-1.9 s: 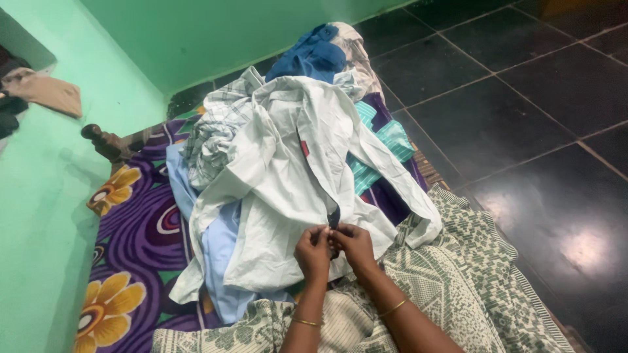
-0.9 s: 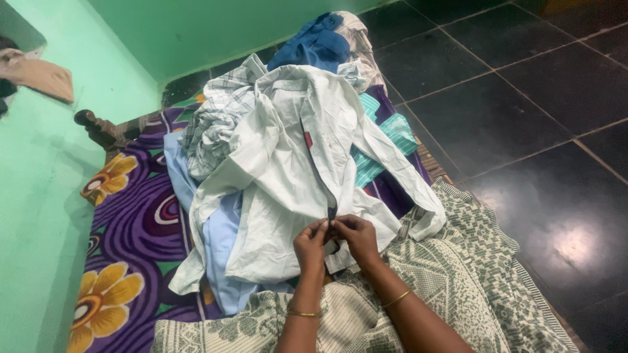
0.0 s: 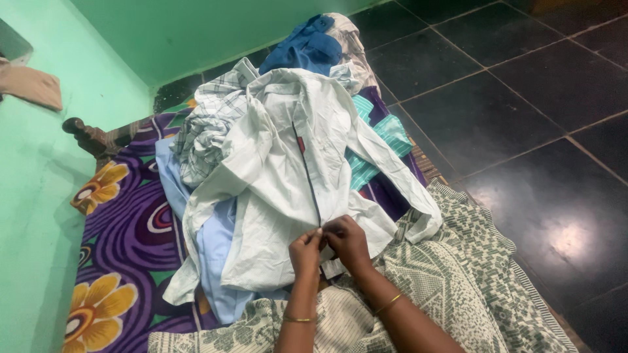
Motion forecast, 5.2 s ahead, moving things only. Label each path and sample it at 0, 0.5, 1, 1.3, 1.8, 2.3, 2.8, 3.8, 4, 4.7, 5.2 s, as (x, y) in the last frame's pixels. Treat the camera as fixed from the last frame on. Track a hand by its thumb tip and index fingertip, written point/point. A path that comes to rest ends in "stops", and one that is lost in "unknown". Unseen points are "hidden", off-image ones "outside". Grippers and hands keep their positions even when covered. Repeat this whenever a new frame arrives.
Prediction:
white long-sleeved shirt with dark placket: (294, 175) (294, 174) (293, 174) (294, 174) (294, 176) (294, 179) (297, 188) (297, 196) stops
left hand: (320, 230)/(321, 231) (320, 230)/(322, 229) (318, 229)/(323, 230) (320, 228)/(324, 229) (287, 224)/(284, 226) (261, 250)/(244, 233) (224, 267)/(231, 260) (314, 234)/(316, 225) (319, 242)/(320, 233) (318, 234)/(317, 216) (320, 245)/(317, 228)
right hand: (326, 233)/(326, 228) (330, 228)/(327, 225) (328, 228)/(328, 224) (328, 226)/(328, 225) (367, 205)/(365, 200) (369, 213)/(379, 202) (403, 206)/(403, 202) (332, 264)/(326, 263) (332, 269)/(335, 267) (328, 252)/(328, 251) (335, 253)/(323, 241)

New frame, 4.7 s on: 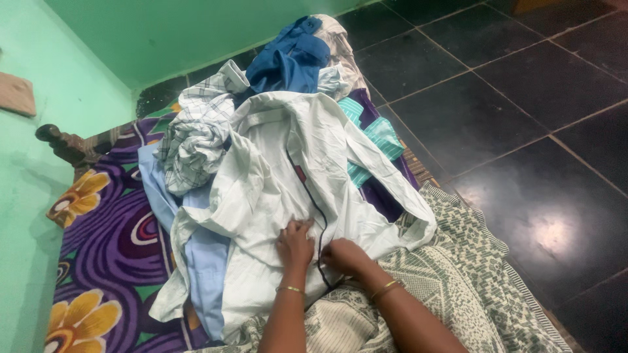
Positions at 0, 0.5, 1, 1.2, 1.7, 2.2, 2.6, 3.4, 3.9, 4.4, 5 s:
left hand: (313, 241)/(311, 222) (315, 253)/(311, 235) (315, 254)/(311, 235) (318, 253)/(311, 234) (315, 245)/(310, 236) (317, 247)/(310, 235) (300, 239)/(296, 230) (309, 242)/(308, 237) (305, 234)/(303, 235) (305, 244)/(304, 242) (302, 247)/(299, 245)
right hand: (324, 260)/(323, 259) (330, 260)/(318, 248) (324, 240)/(322, 237) (318, 239)/(323, 230) (335, 228)/(338, 223) (328, 219)/(327, 219) (354, 205)/(348, 206) (309, 228)/(320, 223) (329, 224)/(330, 224) (335, 234)/(332, 233) (337, 231)/(341, 230)

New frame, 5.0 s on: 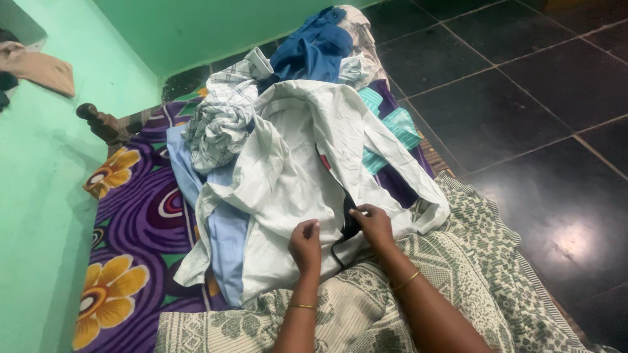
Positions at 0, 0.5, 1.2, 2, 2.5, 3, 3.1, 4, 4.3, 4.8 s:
left hand: (317, 224)/(315, 222) (331, 223)/(329, 220) (326, 217)/(325, 218) (335, 217)/(335, 217) (329, 216)/(332, 216) stops
right hand: (352, 212)/(355, 211) (350, 213)/(354, 212) (346, 215)/(350, 213) (340, 219)/(337, 221) (339, 216)/(336, 215) stops

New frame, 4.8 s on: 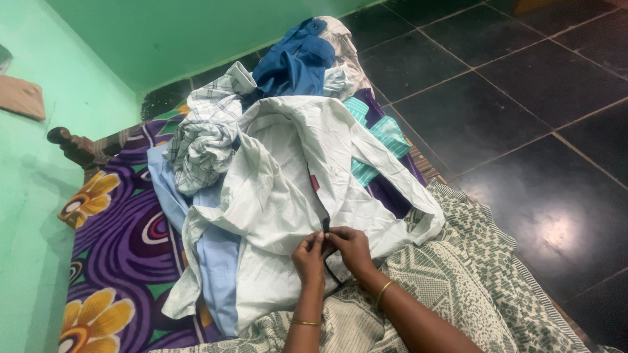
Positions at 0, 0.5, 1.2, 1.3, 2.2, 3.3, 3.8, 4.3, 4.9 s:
white long-sleeved shirt with dark placket: (301, 207) (302, 206) (301, 205) (300, 205) (299, 205) (304, 205) (304, 206) (303, 207) (309, 219)
left hand: (319, 233)/(322, 232) (319, 234)/(321, 232) (321, 232)/(326, 234) (320, 232)/(325, 234) (314, 233)/(322, 235) (255, 232)/(238, 225) (253, 248)/(229, 243) (261, 259)/(246, 255) (253, 282)/(253, 270)
right hand: (329, 235)/(327, 232) (329, 233)/(327, 234) (325, 233)/(329, 229) (324, 235)/(326, 231) (326, 236)/(325, 232) (382, 195)/(385, 188) (366, 207)/(375, 192) (375, 196)/(379, 194) (395, 212)/(392, 213)

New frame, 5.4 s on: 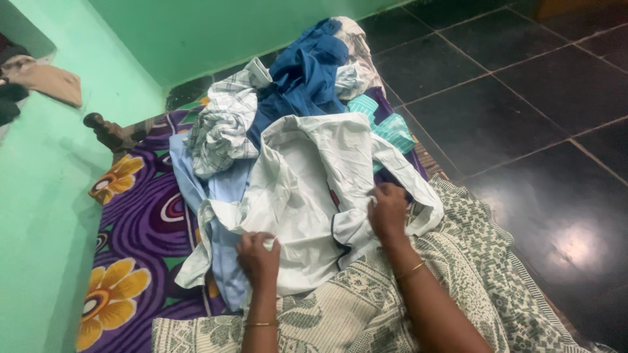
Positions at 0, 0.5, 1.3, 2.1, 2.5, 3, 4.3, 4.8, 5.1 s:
left hand: (276, 243)/(273, 241) (327, 218)/(323, 206) (346, 248)/(342, 239) (337, 255)/(333, 252) (325, 224)/(329, 220) (317, 223)/(319, 221) (306, 217)/(303, 200) (328, 233)/(316, 231) (324, 247)/(316, 248)
right hand: (371, 202)/(369, 196) (348, 226)/(340, 217) (353, 224)/(350, 222) (352, 240)/(351, 237) (342, 223)/(335, 216) (344, 225)/(340, 218) (348, 214)/(347, 212) (348, 216)/(346, 212) (343, 219)/(343, 218)

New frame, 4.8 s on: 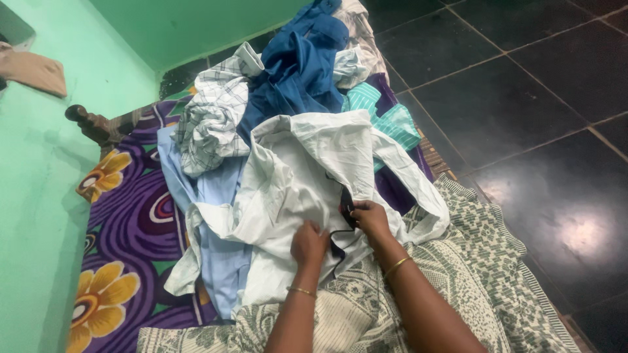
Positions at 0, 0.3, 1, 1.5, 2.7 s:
left hand: (329, 230)/(316, 228) (325, 244)/(317, 245) (317, 219)/(314, 218) (310, 218)/(306, 219) (325, 226)/(325, 225)
right hand: (352, 212)/(349, 207) (345, 215)/(346, 214) (347, 213)/(348, 211) (346, 213)/(349, 211) (335, 227)/(335, 230)

